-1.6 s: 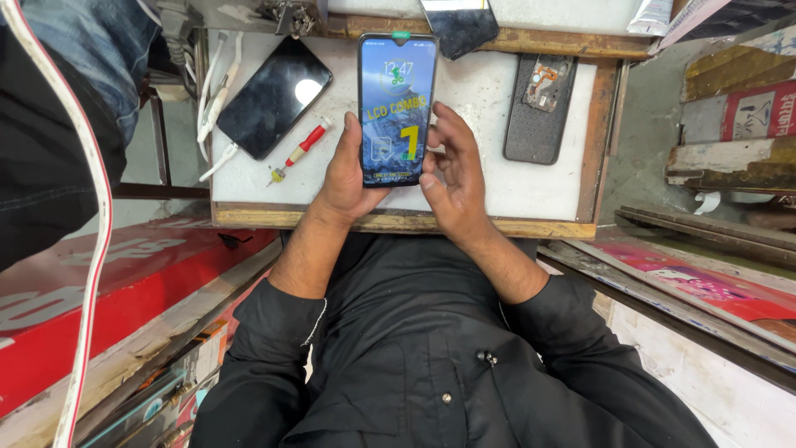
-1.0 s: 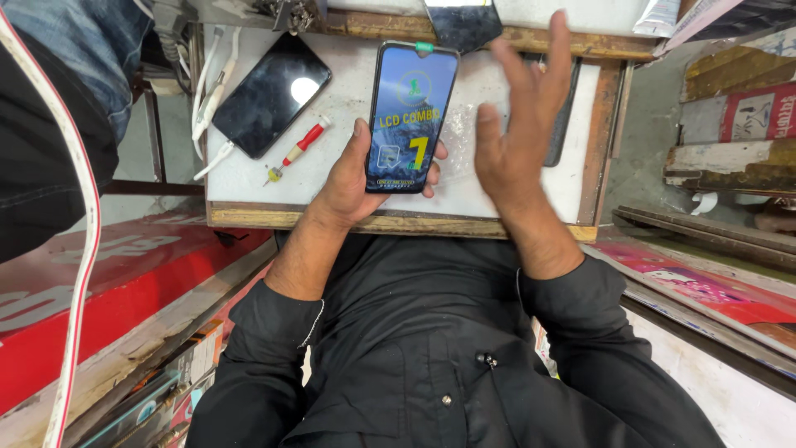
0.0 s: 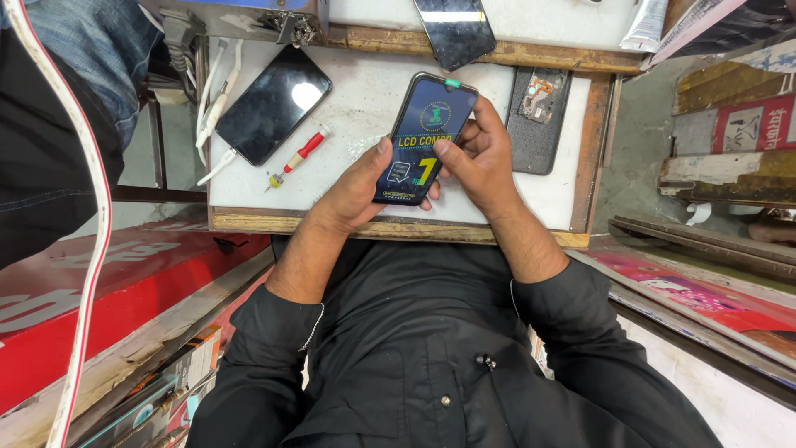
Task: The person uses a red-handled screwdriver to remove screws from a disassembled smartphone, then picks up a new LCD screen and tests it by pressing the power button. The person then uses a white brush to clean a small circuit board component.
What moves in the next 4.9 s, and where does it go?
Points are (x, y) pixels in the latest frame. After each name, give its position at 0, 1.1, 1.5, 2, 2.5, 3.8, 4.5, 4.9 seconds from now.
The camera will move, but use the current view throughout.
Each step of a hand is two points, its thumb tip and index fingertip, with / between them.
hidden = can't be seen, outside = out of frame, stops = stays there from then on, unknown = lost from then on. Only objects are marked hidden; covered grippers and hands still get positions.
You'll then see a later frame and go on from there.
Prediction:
smartphone with LCD COMBO screen film: (424, 139) (425, 127) (587, 107) outside outside hidden hidden hidden
cracked black phone screen with flex cable: (453, 25) (453, 25) (453, 25) (445, 30) (412, 155) (429, 166) (419, 159) (422, 164)
left hand: (381, 137)/(438, 147) (396, 163)/(400, 143) (417, 143)/(411, 112) (413, 73)/(420, 45) (360, 169)/(345, 133) (396, 174)/(410, 165) (380, 198)/(390, 187) (313, 199)/(318, 184)
right hand: (440, 142)/(456, 89) (441, 159)/(437, 143) (600, 134)/(593, 112) outside outside unknown

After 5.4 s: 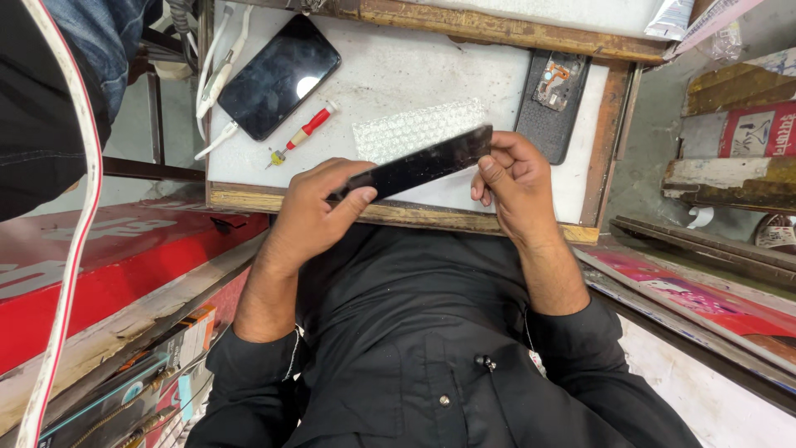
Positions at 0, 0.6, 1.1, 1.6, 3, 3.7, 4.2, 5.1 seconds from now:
cracked black phone screen with flex cable: (417, 165) (418, 157) (435, 66) outside stops
small circuit board component: (556, 83) (556, 83) (556, 83) (563, 88) (461, 139) (476, 141) (471, 145) (470, 148)
white toothbrush: (229, 62) (229, 62) (229, 62) (229, 62) (229, 62) (229, 62) (229, 62) (259, 126)
left hand: (372, 191)/(372, 165) (372, 177)/(353, 163) (381, 92)/(383, 102) (392, 66)/(360, 19) (431, 159)/(429, 137) (433, 58)/(417, 54) (208, 105)/(191, 83) (275, 177)/(264, 148)
right hand: (484, 158)/(482, 139) (474, 159)/(477, 145) (516, 146)/(521, 121) (556, 121)/(580, 70) (525, 104)/(470, 88) (539, 105)/(485, 92) (521, 107)/(465, 100) (533, 103)/(469, 87)

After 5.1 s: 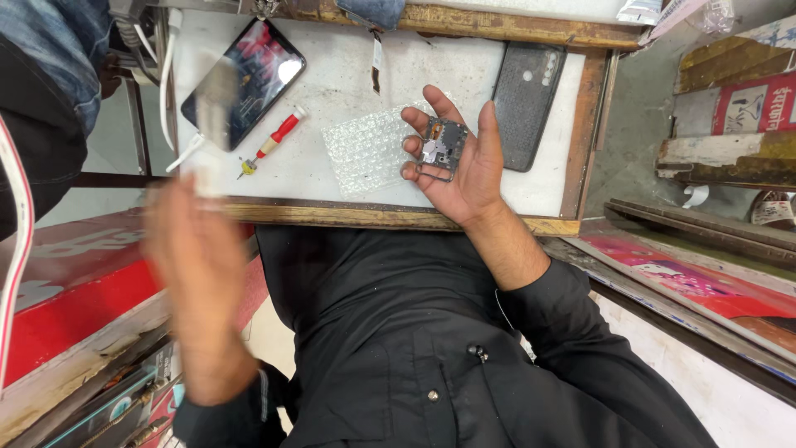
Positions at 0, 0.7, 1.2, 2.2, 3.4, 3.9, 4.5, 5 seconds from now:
small circuit board component: (442, 148) (445, 148) (445, 148) (437, 149) (400, 143) stops
white toothbrush: (213, 143) (414, 159) (411, 167) (413, 148) (383, 153) (363, 161) (337, 141) (359, 165)
left hand: (226, 198)/(212, 169) (396, 202)/(413, 170) (393, 202)/(404, 174) (410, 175)/(407, 161) (372, 172)/(364, 146) (333, 177)/(334, 149) (323, 171)/(321, 143) (332, 174)/(327, 157)
right hand: (494, 104)/(428, 90) (509, 106)/(437, 109) (504, 106)/(437, 107) (488, 119)/(436, 86) (404, 153)/(407, 104) stops

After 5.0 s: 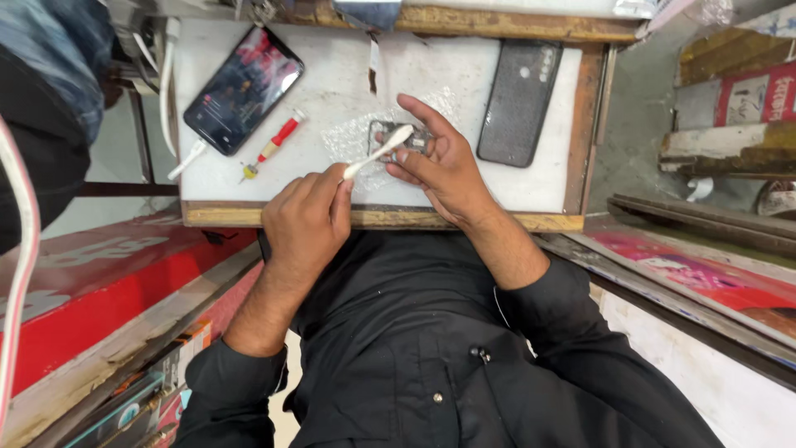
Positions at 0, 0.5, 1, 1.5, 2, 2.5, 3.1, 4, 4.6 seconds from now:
small circuit board component: (399, 142) (395, 142) (391, 148) (396, 143) (381, 159) (391, 133) (401, 132) (404, 133) (398, 135)
white toothbrush: (359, 165) (356, 153) (352, 146) (328, 156) (332, 151) (327, 119) (370, 153) (368, 160) (336, 141)
left hand: (333, 174)/(327, 158) (347, 176)/(338, 171) (346, 171)/(333, 173) (308, 169)/(296, 161) (325, 170)/(310, 155) (362, 147)/(365, 147) (350, 158)/(339, 153) (340, 163)/(331, 156) (335, 155)/(326, 150)
right hand: (399, 153)/(401, 100) (395, 161)/(408, 92) (395, 163)/(412, 88) (397, 155)/(413, 87) (386, 167)/(393, 101) (411, 144)/(393, 105) (411, 140)/(393, 123) (412, 138)/(393, 121) (407, 138)/(389, 129)

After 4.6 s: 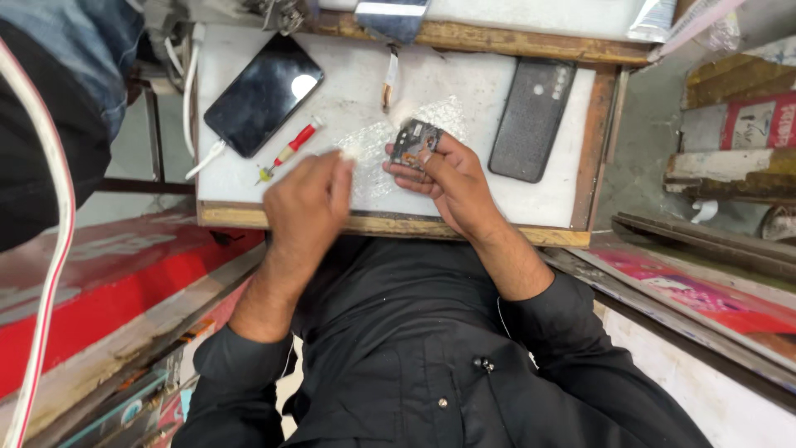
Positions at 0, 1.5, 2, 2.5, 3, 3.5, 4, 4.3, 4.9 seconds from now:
small circuit board component: (415, 146) (411, 166) (415, 170) (403, 158) (399, 158) (404, 165) (399, 156) (397, 159) (393, 159)
white toothbrush: (357, 148) (414, 131) (428, 153) (358, 99) (373, 112) (421, 145) (360, 122) (388, 135) (407, 158)
left hand: (355, 162)/(346, 157) (405, 151)/(407, 127) (398, 151)/(413, 135) (353, 100)/(338, 103) (382, 119)/(379, 106) (386, 148)/(392, 135) (359, 119)/(345, 122) (378, 145)/(374, 132) (368, 147)/(362, 145)
right hand: (424, 148)/(407, 139) (413, 168)/(392, 155) (411, 170)/(398, 167) (412, 165)/(392, 152) (413, 166)/(392, 153) (410, 168)/(389, 156) (411, 164)/(390, 152) (408, 165)/(389, 150) (402, 170)/(386, 167)

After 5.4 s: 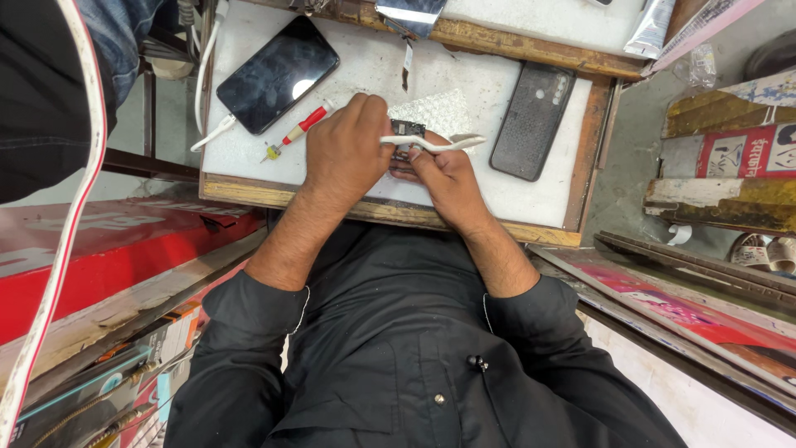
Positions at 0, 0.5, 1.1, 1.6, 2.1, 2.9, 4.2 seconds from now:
small circuit board component: (405, 139) (408, 136) (410, 136) (408, 133) (404, 136) (424, 123) (421, 128)
white toothbrush: (414, 141) (328, 114) (319, 51) (330, 117) (628, 162) (423, 148) (354, 140)
red-handled screwdriver: (298, 131) (298, 131) (298, 131) (320, 85) (447, 103) (574, 122) (574, 122)
left hand: (385, 119)/(374, 119) (320, 130)/(317, 95) (318, 83)/(289, 34) (317, 132)/(310, 108) (573, 162)/(580, 155) (408, 167)/(412, 146) (349, 157)/(343, 165)
right hand: (415, 151)/(399, 141) (418, 143)/(399, 132) (420, 143)/(400, 134) (420, 141)/(400, 131) (414, 144)/(399, 134) (434, 134)/(419, 120) (431, 134)/(414, 122)

